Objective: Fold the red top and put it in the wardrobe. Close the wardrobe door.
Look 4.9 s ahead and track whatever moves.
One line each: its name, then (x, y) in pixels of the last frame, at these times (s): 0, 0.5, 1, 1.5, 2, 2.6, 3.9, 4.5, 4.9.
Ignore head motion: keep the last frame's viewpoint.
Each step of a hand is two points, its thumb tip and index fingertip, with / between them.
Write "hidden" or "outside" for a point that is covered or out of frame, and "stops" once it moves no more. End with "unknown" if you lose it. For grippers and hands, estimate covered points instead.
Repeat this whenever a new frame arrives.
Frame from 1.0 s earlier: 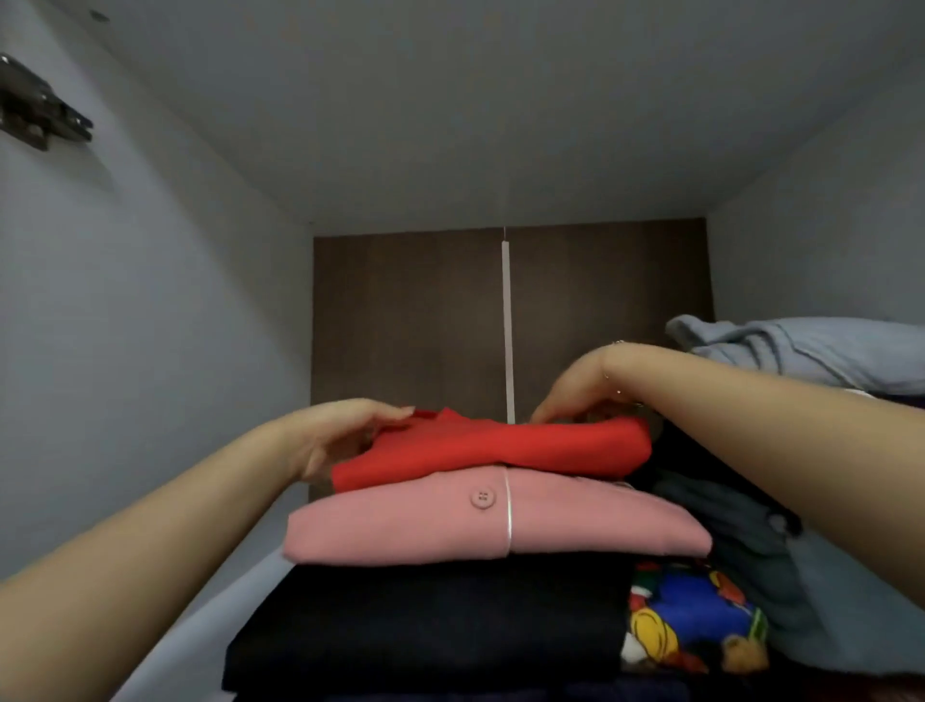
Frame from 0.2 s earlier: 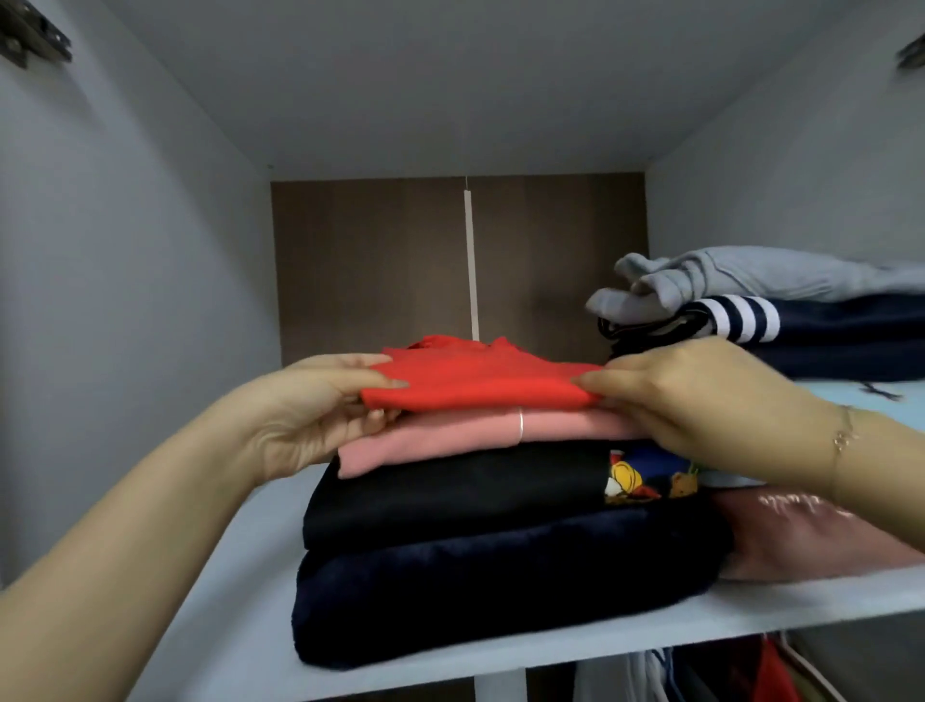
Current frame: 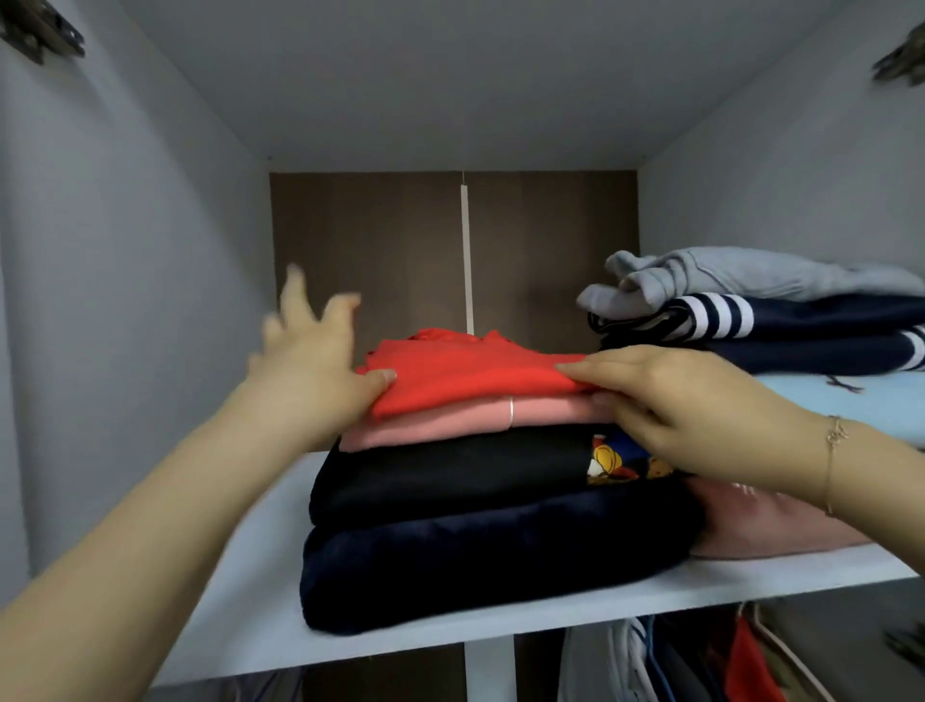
folded red top: (465, 371) (471, 363) (542, 391) stops
plain white wardrobe door: hidden hidden hidden hidden hidden hidden hidden outside (309, 673)
left hand: (388, 370)/(360, 308) (507, 395)/(522, 363) outside unknown
right hand: (602, 392)/(549, 354) (762, 585)/(692, 522) outside unknown

